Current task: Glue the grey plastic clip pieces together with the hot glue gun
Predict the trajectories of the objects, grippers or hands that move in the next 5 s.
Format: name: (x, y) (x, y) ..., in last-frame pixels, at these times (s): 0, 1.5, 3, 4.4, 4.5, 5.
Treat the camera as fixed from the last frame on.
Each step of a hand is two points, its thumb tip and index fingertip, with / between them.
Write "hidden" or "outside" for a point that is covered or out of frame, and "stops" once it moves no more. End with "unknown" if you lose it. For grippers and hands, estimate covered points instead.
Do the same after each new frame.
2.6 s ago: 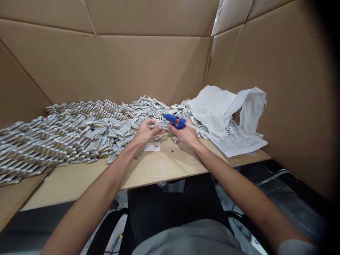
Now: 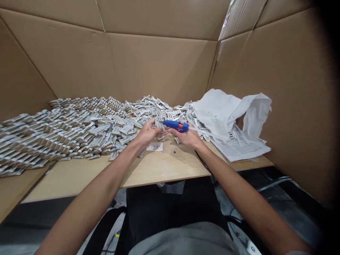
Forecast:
blue hot glue gun: (176, 125) (181, 120) (176, 124) (180, 119) (179, 121) (175, 133)
left hand: (166, 130)/(164, 121) (161, 120)/(156, 125) (161, 122)/(156, 127) (105, 116)/(103, 117) (110, 109)/(109, 110) (165, 139)/(160, 140)
right hand: (169, 129)/(170, 130) (172, 123)/(178, 128) (168, 127)/(175, 137) (174, 121)/(181, 129) (173, 123)/(180, 129) (175, 147)/(174, 144)

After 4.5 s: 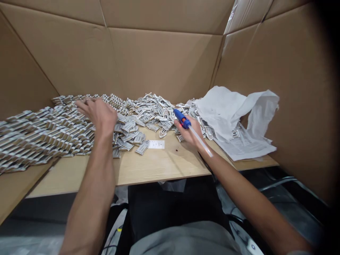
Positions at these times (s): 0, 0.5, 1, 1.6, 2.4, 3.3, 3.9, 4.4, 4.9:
blue hot glue gun: (182, 118) (177, 131) (175, 134) (184, 119) (185, 119) (186, 118) (190, 115) (186, 117) (185, 118)
grey plastic clip: hidden (162, 132) (160, 129) (166, 124) stops
left hand: (111, 106)/(111, 107) (166, 137)/(162, 138) (156, 133)/(157, 135) (171, 127)/(170, 126) (169, 123)/(166, 125) (171, 128)/(168, 121) (167, 125)/(166, 120) (171, 128)/(169, 120) (173, 126)/(170, 121)
right hand: (175, 121)/(182, 126) (177, 145)/(176, 142) (177, 146)/(177, 142) (177, 130)/(175, 126) (174, 128)/(175, 125) (178, 127)/(181, 125) (180, 123)/(184, 123) (177, 126)/(181, 125) (177, 126)/(180, 124)

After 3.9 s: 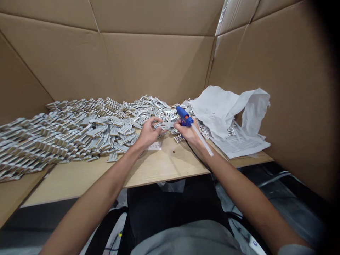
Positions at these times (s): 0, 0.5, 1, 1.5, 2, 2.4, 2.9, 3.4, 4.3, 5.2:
blue hot glue gun: (184, 116) (181, 118) (180, 119) (178, 119) (182, 114) (176, 119) (173, 122) (173, 122) (172, 124) (175, 120)
grey plastic clip: (164, 125) (164, 126) (163, 125) (163, 127) (157, 123) (156, 123) (155, 123) (155, 123) stops
right hand: (176, 125)/(179, 124) (173, 127)/(177, 126) (172, 127)/(176, 125) (172, 127)/(177, 126) (175, 115)/(174, 120) (175, 118)/(174, 130) (171, 122)/(172, 134) (171, 122)/(174, 135) (166, 126)/(171, 136) (172, 118)/(173, 132)

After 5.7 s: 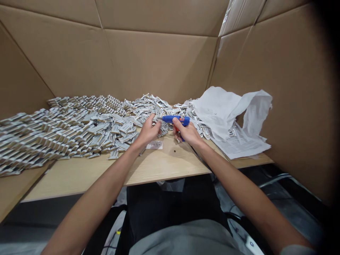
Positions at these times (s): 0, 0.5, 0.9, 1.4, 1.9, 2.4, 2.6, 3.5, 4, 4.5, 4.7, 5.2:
blue hot glue gun: (176, 120) (176, 120) (176, 121) (175, 121) (174, 122) (186, 113) (186, 113) (185, 113) (184, 113) (181, 119) (180, 121) (166, 131)
grey plastic clip: (156, 120) (157, 120) (156, 121) (157, 120) (157, 121) (117, 106) (97, 108) hidden hidden hidden hidden hidden
left hand: (162, 122)/(160, 121) (163, 122)/(161, 122) (162, 124)/(161, 123) (162, 124)/(161, 124) (165, 125)/(162, 122) (123, 108)/(123, 112) (104, 109)/(101, 114) (112, 104)/(112, 102) (116, 109)/(115, 109) (158, 120)/(156, 120) (162, 128)/(162, 121) (148, 119)/(151, 116)
right hand: (173, 117)/(174, 133) (173, 118)/(175, 134) (173, 119)/(177, 135) (172, 120)/(177, 136) (170, 123)/(175, 135) (182, 111)/(179, 125) stops

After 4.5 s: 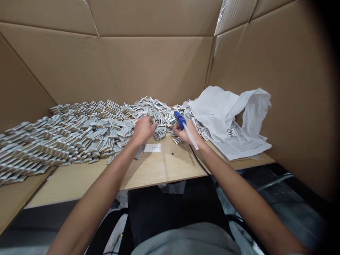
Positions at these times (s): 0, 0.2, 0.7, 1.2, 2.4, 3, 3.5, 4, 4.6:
blue hot glue gun: (178, 122) (177, 124) (164, 134) (172, 124) (180, 117) (181, 117) (179, 116) (173, 121) (172, 122)
grey plastic clip: hidden hidden (145, 119) (146, 123) (165, 126) (166, 125) (153, 122) stops
left hand: (156, 123)/(154, 123) (160, 130)/(160, 124) (146, 123)/(149, 119) (149, 121)/(149, 120) (168, 131)/(168, 123) (169, 131)/(168, 123) (159, 119)/(156, 121) (163, 126)/(161, 119) (165, 127)/(161, 120)

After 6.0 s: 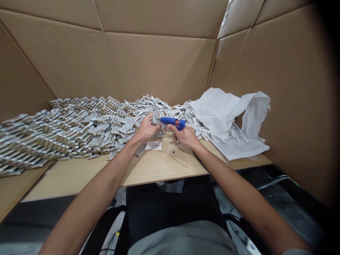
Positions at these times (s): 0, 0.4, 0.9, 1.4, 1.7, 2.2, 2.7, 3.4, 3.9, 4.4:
blue hot glue gun: (173, 123) (173, 123) (170, 126) (181, 117) (182, 116) (189, 114) (178, 118) (177, 120) stops
left hand: (166, 126)/(162, 117) (166, 125)/(162, 117) (165, 127)/(161, 119) (156, 121)/(153, 116) (157, 120)/(154, 116) (159, 120)/(156, 116) stops
right hand: (168, 125)/(174, 137) (167, 126)/(172, 136) (164, 130)/(171, 134) (173, 118)/(177, 128) (175, 116)/(176, 128) (177, 117)/(178, 126) (175, 118)/(174, 129) (173, 120)/(174, 133) (172, 121)/(175, 136) (171, 122)/(178, 136)

